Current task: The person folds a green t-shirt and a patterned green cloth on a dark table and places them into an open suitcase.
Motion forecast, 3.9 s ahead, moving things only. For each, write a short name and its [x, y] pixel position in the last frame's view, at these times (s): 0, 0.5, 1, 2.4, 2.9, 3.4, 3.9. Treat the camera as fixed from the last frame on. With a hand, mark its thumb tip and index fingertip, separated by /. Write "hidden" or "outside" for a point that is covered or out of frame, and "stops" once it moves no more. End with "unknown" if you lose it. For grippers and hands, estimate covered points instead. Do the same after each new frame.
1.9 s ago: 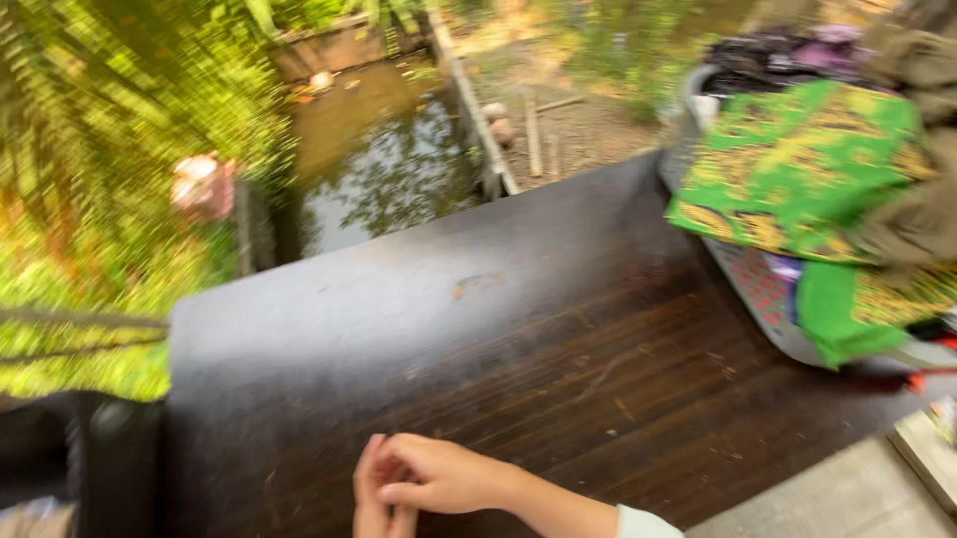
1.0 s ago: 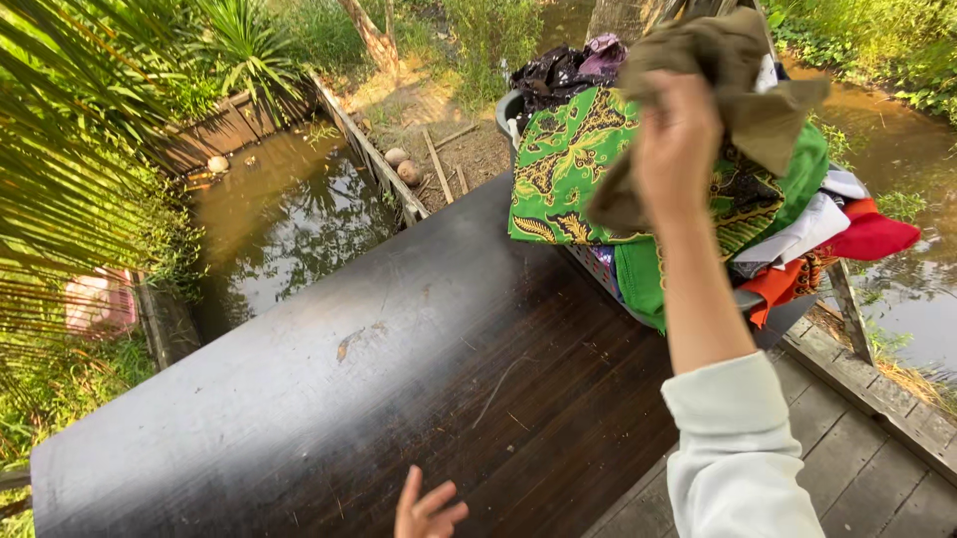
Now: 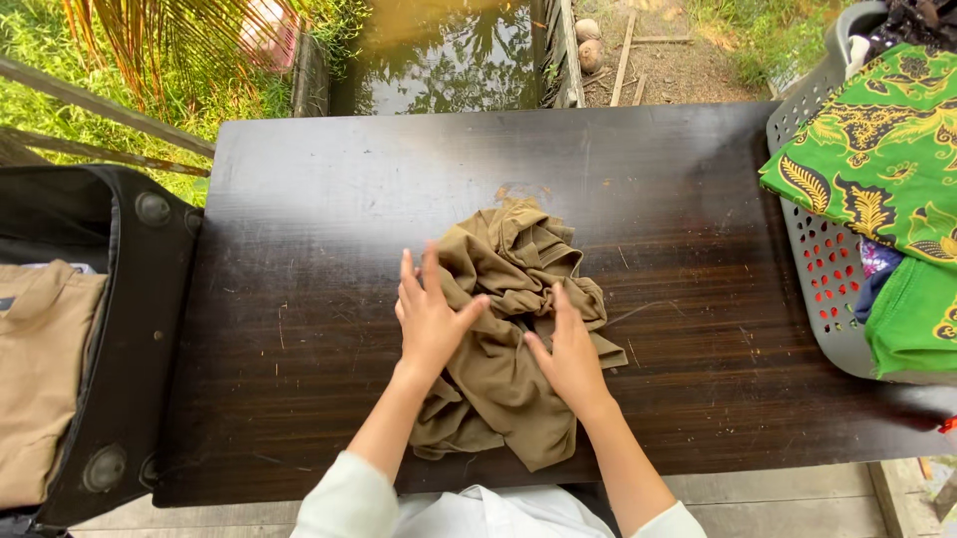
olive green t-shirt: [505, 329] [476, 250] [492, 236] [379, 301] [390, 121] [473, 287] [474, 292]
left hand: [477, 303]/[433, 253] [363, 174]/[352, 165] [359, 354]/[374, 313] [373, 438]/[378, 432] [117, 53]/[120, 84] [208, 291]/[227, 280] [304, 401]/[258, 384]
right hand: [525, 339]/[558, 287] [675, 196]/[662, 171] [641, 351]/[640, 308] [436, 296]/[430, 266] [663, 31]/[668, 33] [531, 442]/[542, 417] [561, 236]/[568, 208]

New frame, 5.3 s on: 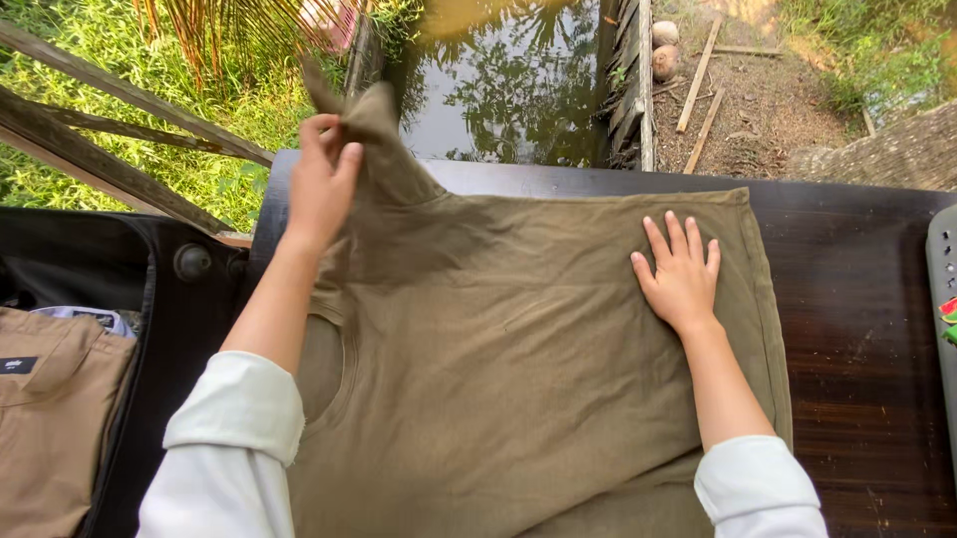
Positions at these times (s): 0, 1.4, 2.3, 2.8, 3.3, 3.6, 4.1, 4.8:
olive green t-shirt: [523, 359] [547, 339] [552, 334] [560, 342] [557, 355] [543, 364] stops
left hand: [353, 154]/[332, 131] [316, 465]/[314, 461] [389, 486]/[360, 450] outside outside outside/[288, 506] [395, 451]/[363, 405] [448, 341]/[430, 293]
right hand: [635, 259]/[649, 220] [696, 518]/[700, 507] [702, 513]/[706, 488] outside outside [735, 506]/[760, 464] [691, 475]/[721, 427] [634, 354]/[649, 308]

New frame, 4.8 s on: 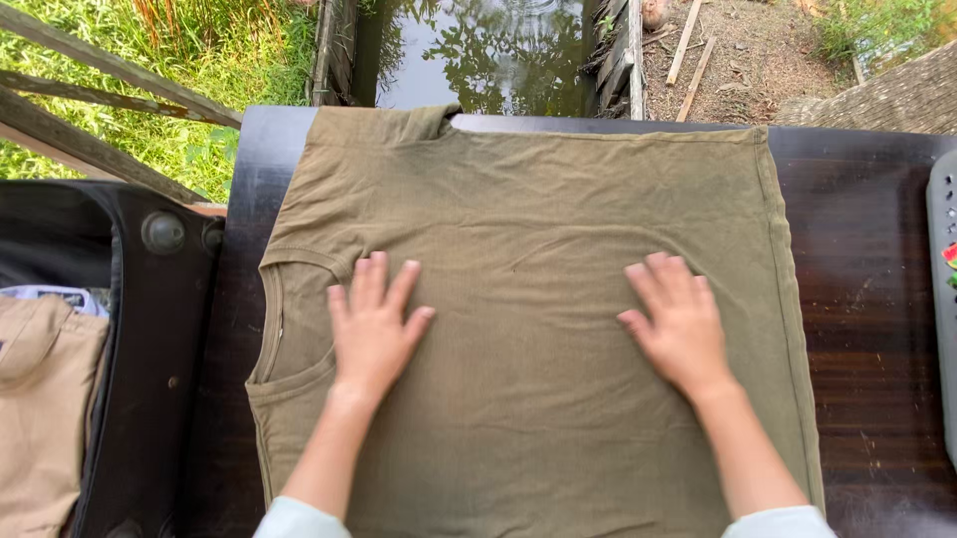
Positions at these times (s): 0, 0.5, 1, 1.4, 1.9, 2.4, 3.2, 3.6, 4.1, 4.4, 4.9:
olive green t-shirt: [531, 336] [531, 336] [531, 336] [531, 336] [508, 428] [543, 324] [532, 307] [525, 316] [525, 316] [525, 316] [502, 317]
left hand: [433, 312]/[412, 265] [424, 204]/[410, 162] [391, 343]/[386, 298] [297, 489]/[241, 472] [183, 455]/[196, 427] [268, 207]/[281, 207] [363, 128]/[347, 103] [404, 199]/[387, 155] [380, 359]/[361, 310] [315, 406]/[244, 370] [486, 383]/[470, 331]
right hand: [623, 318]/[638, 270] [624, 187]/[640, 147] [708, 309]/[724, 271] [767, 485]/[824, 472] [875, 477]/[857, 454] outside [780, 167]/[788, 160] [664, 195]/[686, 155] [666, 386]/[690, 337] [753, 415]/[800, 411] [762, 386]/[762, 342]

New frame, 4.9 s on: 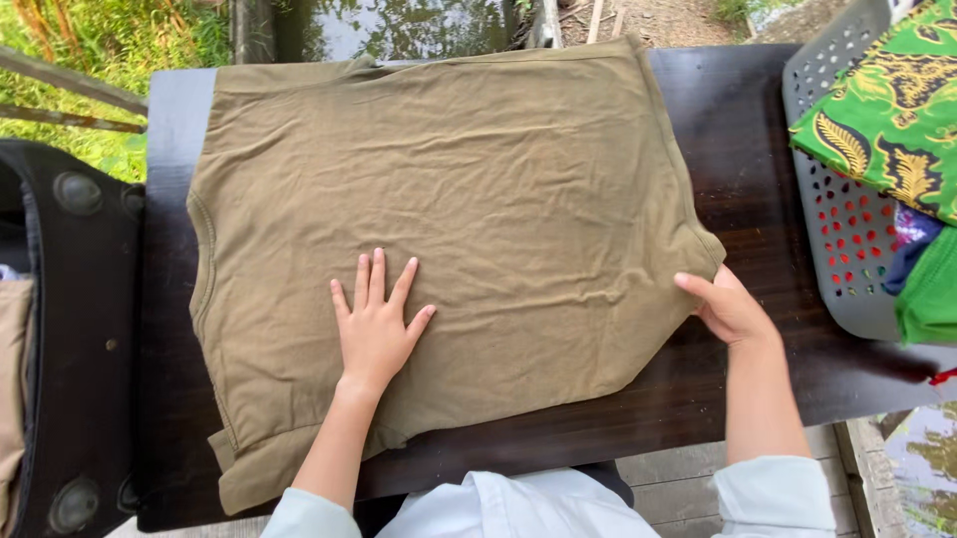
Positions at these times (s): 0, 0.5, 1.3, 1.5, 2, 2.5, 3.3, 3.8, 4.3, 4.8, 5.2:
olive green t-shirt: [441, 247] [439, 238] [439, 256] [439, 256] [439, 256] [457, 255] [483, 237] [491, 227] [483, 255] stops
left hand: [432, 307]/[411, 259] [429, 301]/[412, 256] [425, 309]/[407, 261] [387, 326]/[376, 287] [277, 485]/[234, 484] [260, 483]/[232, 485] outside/[301, 524] outside [306, 373]/[265, 332] [302, 284]/[264, 236] [323, 196]/[293, 153]
right hand: [676, 278]/[676, 244] [720, 305]/[717, 292] [628, 312]/[650, 268] [649, 314]/[677, 275] [614, 301]/[633, 263] [618, 308]/[638, 275] [617, 310]/[636, 273] [619, 309]/[640, 270] [615, 304]/[631, 262] [620, 233]/[638, 194] [578, 152]/[589, 112]

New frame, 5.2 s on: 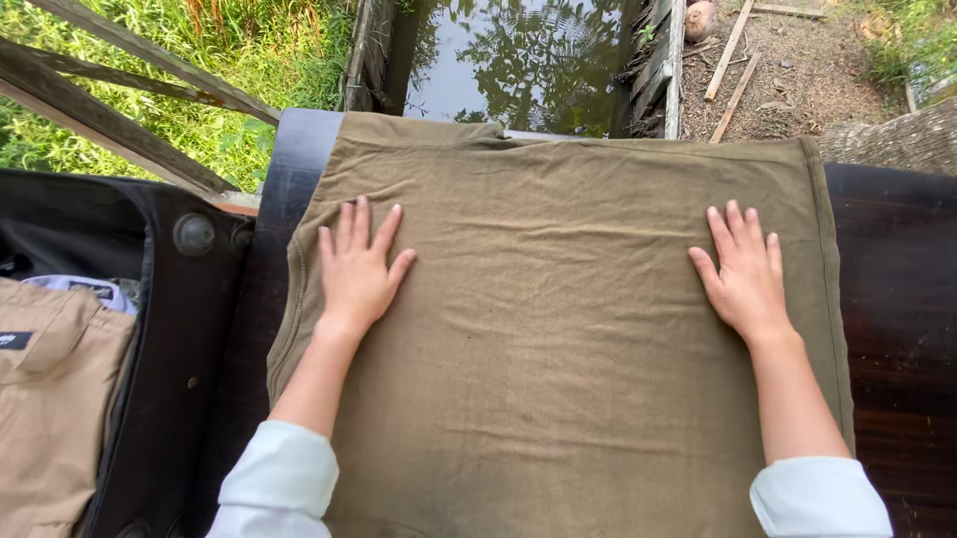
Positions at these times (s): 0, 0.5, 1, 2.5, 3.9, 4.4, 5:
olive green t-shirt: [561, 344] [561, 344] [561, 344] [557, 338] [578, 283] [574, 287] [568, 286]
left hand: [413, 253]/[394, 205] [517, 185]/[533, 153] [515, 179]/[519, 131] outside/[205, 513] [298, 308]/[287, 287] [264, 404]/[244, 391] [274, 422]/[269, 412]
right hand: [694, 254]/[715, 212] [553, 210]/[561, 163] [734, 197]/[759, 160] outside [835, 401]/[838, 402] [858, 425]/[866, 427] [847, 429]/[865, 433]

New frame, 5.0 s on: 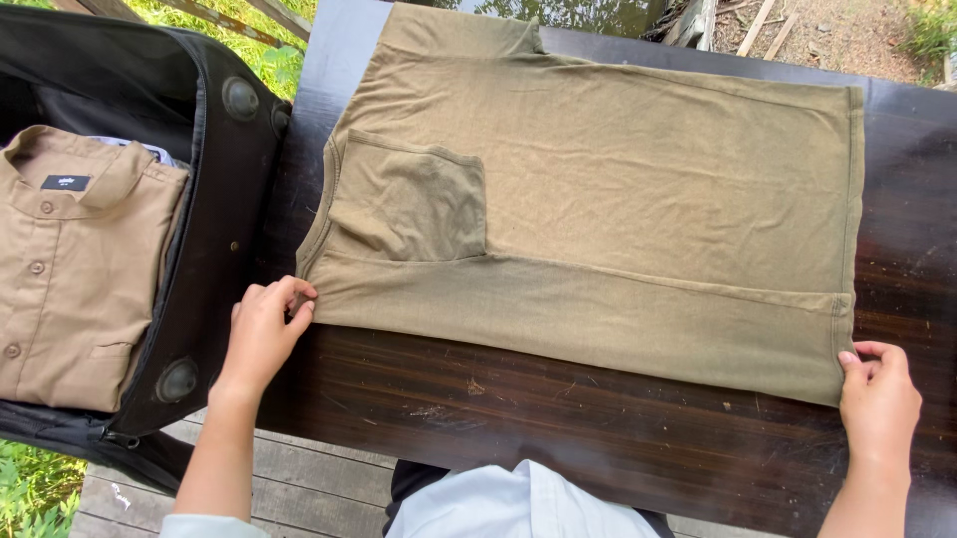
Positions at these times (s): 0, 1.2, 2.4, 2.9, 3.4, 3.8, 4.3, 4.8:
olive green t-shirt: [591, 217] [545, 204] [546, 205] [538, 207] [581, 211] [581, 211] [581, 211] [590, 225]
left hand: [311, 302]/[307, 293] [348, 140]/[344, 132] [338, 232]/[336, 201] [313, 307]/[298, 299] [402, 274]/[403, 244] [422, 290]/[419, 234] [434, 284]/[418, 231] [402, 67]/[387, 63]
right hand: [845, 356]/[861, 361] [487, 175]/[506, 171] [480, 274]/[495, 232] [575, 322]/[592, 274] [686, 339]/[716, 296] [778, 361]/[817, 324] [789, 324]/[844, 285] [796, 155]/[804, 116]

